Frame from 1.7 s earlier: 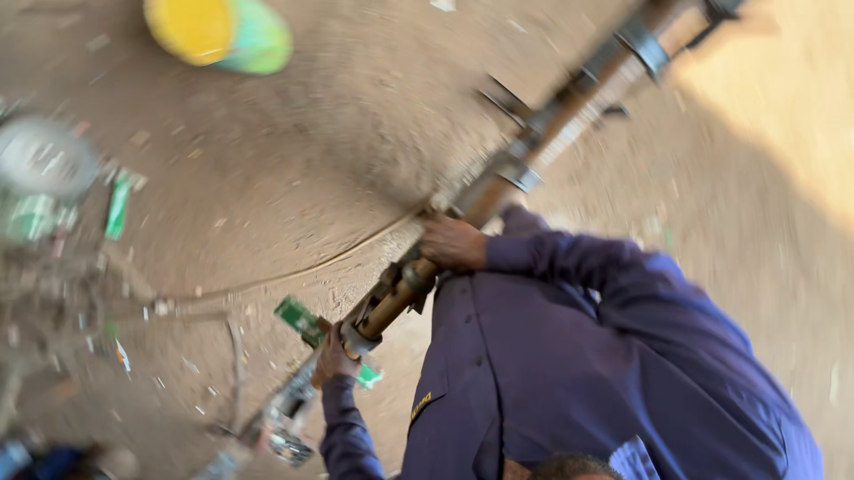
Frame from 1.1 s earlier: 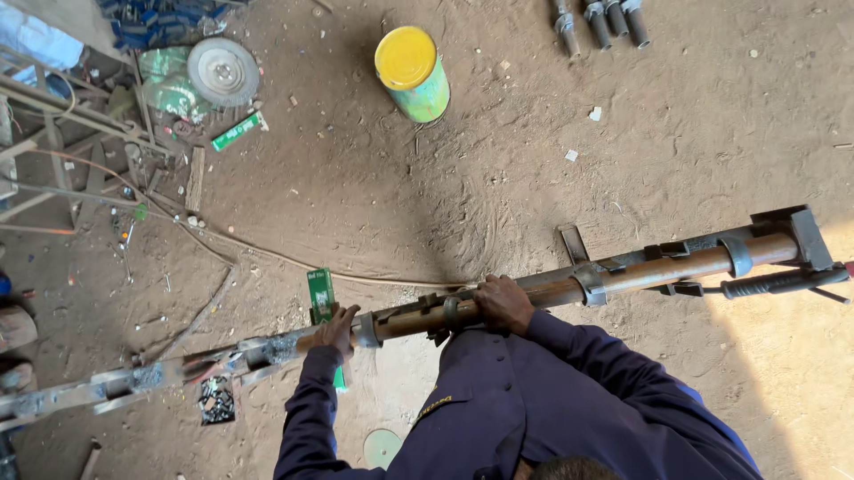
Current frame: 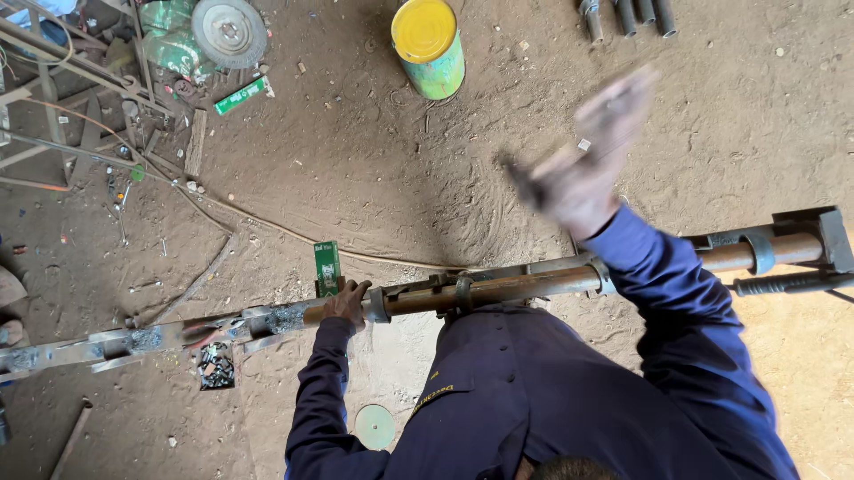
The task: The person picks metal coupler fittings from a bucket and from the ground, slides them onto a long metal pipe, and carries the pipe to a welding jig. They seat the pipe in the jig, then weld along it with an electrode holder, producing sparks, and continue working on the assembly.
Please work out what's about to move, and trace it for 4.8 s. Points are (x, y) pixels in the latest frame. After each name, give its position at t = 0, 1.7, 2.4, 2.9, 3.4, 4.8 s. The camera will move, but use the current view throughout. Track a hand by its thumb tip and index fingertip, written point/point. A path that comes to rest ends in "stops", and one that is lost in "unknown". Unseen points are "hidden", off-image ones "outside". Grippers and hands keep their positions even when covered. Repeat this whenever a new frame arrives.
left hand: (357, 321)/(370, 282) outside (413, 345)/(388, 311) (473, 366)/(467, 328) (501, 320)/(488, 286) (374, 286)/(367, 276)
right hand: (495, 160)/(549, 148) outside (532, 329)/(540, 310) (524, 296)/(532, 274) (518, 271)/(526, 254) (513, 264)/(528, 247)

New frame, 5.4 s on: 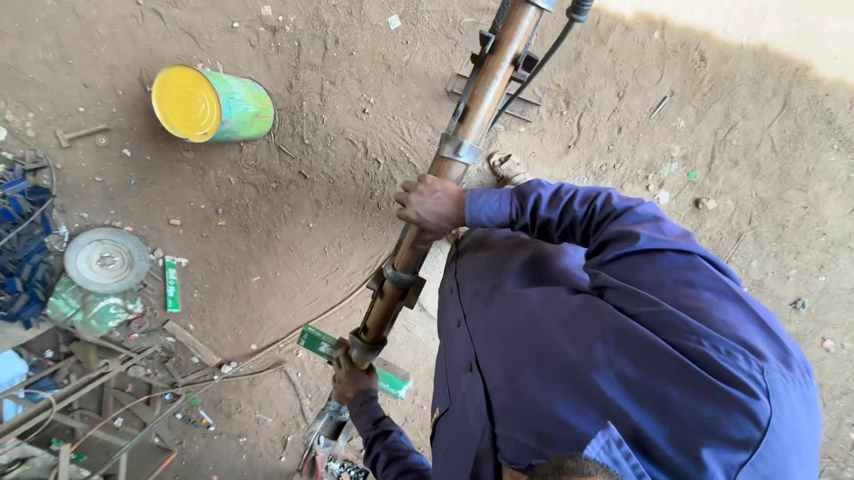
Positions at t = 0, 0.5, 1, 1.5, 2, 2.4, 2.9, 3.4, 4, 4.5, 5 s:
rusty metal pipe with couplers: (440, 187) (438, 184) (446, 185) (453, 170) stops
left hand: (370, 360)/(345, 342) (367, 349)/(344, 328) (367, 363)/(345, 344) (392, 271)/(382, 266) (390, 239)/(365, 228) (390, 240)/(364, 227) (393, 239)/(370, 226) (385, 244)/(364, 235) (384, 249)/(365, 242) (387, 244)/(366, 237) (397, 233)/(380, 228)
right hand: (422, 240)/(412, 211) (417, 222)/(422, 212) (429, 220)/(425, 213) (436, 218)/(426, 210) (431, 217)/(421, 210) (434, 215)/(422, 205) (436, 217)/(422, 208) (436, 222)/(416, 213) (435, 234)/(408, 223) (438, 231)/(416, 218) (442, 224)/(414, 208)

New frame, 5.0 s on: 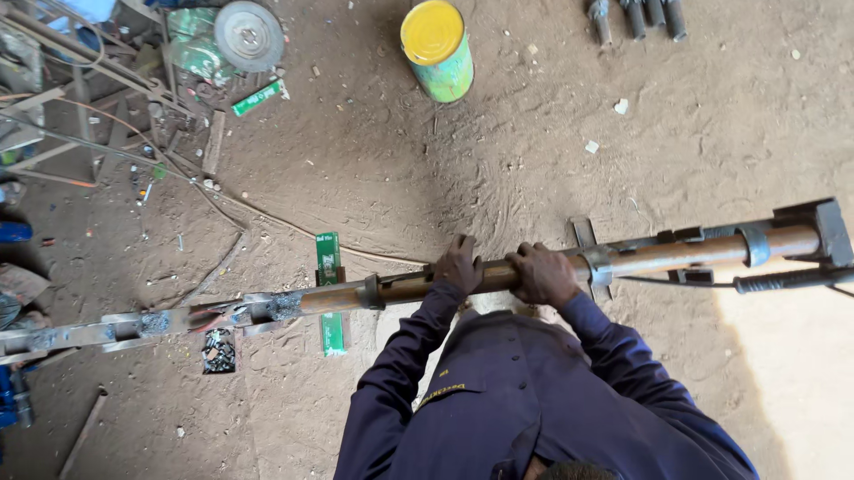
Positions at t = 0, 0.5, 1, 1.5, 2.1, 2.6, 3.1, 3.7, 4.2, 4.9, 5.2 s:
rusty metal pipe with couplers: (550, 271) (544, 269) (546, 268) (545, 263) (545, 266) (555, 270) (525, 278) (533, 277) (557, 265) (517, 264) (534, 265)
left hand: (479, 259)/(474, 243) (489, 259)/(485, 245) (490, 262)/(482, 245) (485, 260)/(479, 244) (488, 258)/(478, 241) (475, 255)/(451, 223) (377, 324)/(360, 281) (415, 312)/(400, 264) (454, 289)/(460, 262) (486, 291)/(493, 243) (537, 289)/(539, 231)
right hand: (515, 291)/(511, 260) (520, 287)/(518, 260) (516, 284)/(517, 265) (515, 282)/(520, 262) (515, 284)/(518, 262) (520, 283)/(518, 259) (524, 291)/(521, 259) (529, 291)/(527, 259) (516, 282)/(520, 252) (586, 358)/(600, 333) (651, 388)/(670, 369)

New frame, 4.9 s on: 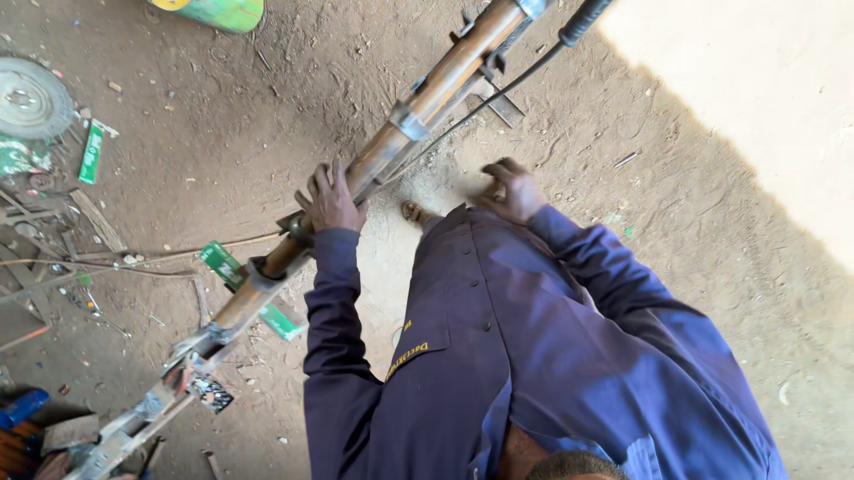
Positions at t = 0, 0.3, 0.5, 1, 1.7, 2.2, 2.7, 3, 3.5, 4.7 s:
rusty metal pipe with couplers: (374, 160) (386, 151) (387, 146) (407, 119) (398, 133) (389, 135) (386, 136) (384, 138) (380, 139) (372, 135)
red and black electrode holder with cable: (586, 19) (586, 19) (586, 19) (586, 19) outside outside (748, 55) (705, 50) (667, 47) (669, 32)
left hand: (366, 203)/(335, 158) (407, 169)/(363, 116) (428, 144)/(384, 90) (480, 103)/(442, 42) (517, 58)/outside (502, 70)/(460, 23) (481, 68)/(452, 14) (478, 70)/(450, 25) (490, 52)/(463, 11) (485, 42)/outside
right hand: (485, 200)/(482, 170) (559, 184)/(566, 156) (549, 171)/(554, 142) (579, 77)/(614, 36) outside outside (706, 161)/(739, 64) (665, 149)/(699, 55) (641, 128)/(674, 43) (647, 107)/(674, 40)

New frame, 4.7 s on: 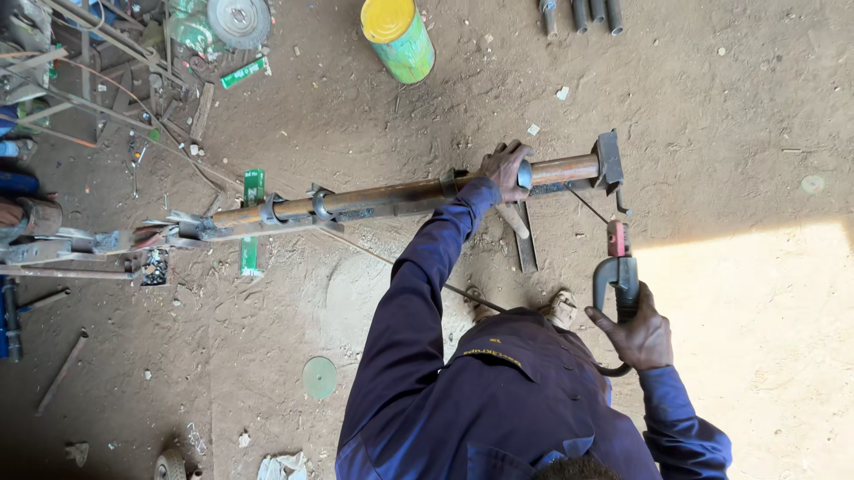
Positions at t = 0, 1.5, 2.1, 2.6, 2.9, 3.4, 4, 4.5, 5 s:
rusty metal pipe with couplers: (411, 193) (419, 199) (412, 197) (422, 195) (413, 193) (413, 195) (425, 197) (415, 196) (537, 174)
red and black electrode holder with cable: (619, 269) (580, 299) (573, 299) (574, 297) (578, 295) (572, 293) (645, 309) (718, 236) (664, 159)
left hand: (523, 196)/(530, 155) (497, 199)/(503, 164) (494, 200)/(500, 163) (500, 194)/(507, 164) (498, 187)/(503, 159) (491, 203)/(498, 179) (492, 205)/(491, 168) (497, 212)/(500, 173) (523, 249)/(532, 226)
right hand: (589, 313)/(635, 284) (554, 350)/(602, 307) (547, 351)/(596, 305) (546, 341)/(593, 300) (547, 340)/(595, 297) (547, 339)/(592, 297) (605, 354)/(653, 312) (674, 285)/(701, 249) (657, 224)/(663, 172)

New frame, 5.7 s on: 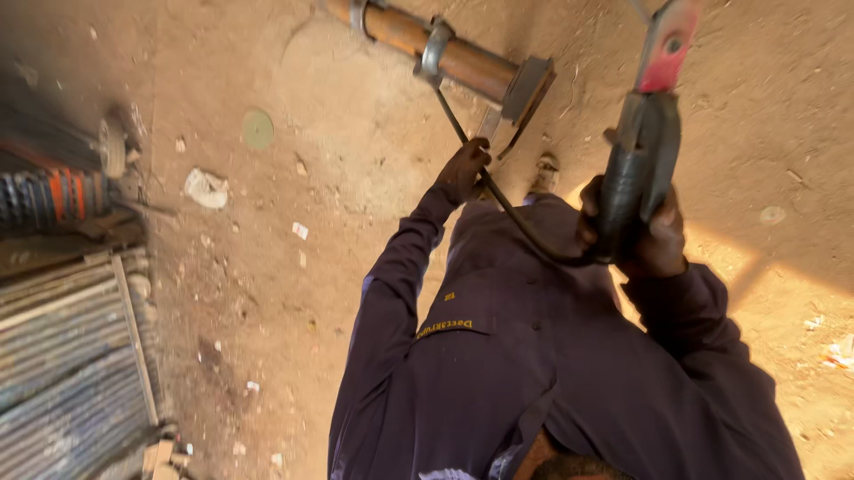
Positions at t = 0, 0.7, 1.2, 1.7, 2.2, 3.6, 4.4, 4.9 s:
red and black electrode holder with cable: (646, 133) (597, 82) (584, 92) (581, 96) (581, 92) (539, 143) stops
left hand: (482, 181)/(487, 163) (475, 219)/(472, 189) (471, 216)/(467, 186) (471, 217)/(468, 183) (469, 216)/(467, 181) (459, 225)/(457, 186) stops
right hand: (665, 217)/(611, 136) (592, 147)/(609, 96) (582, 147)/(599, 99) (579, 149)/(598, 100) (579, 145)/(595, 101) (529, 209)/(573, 130) stops

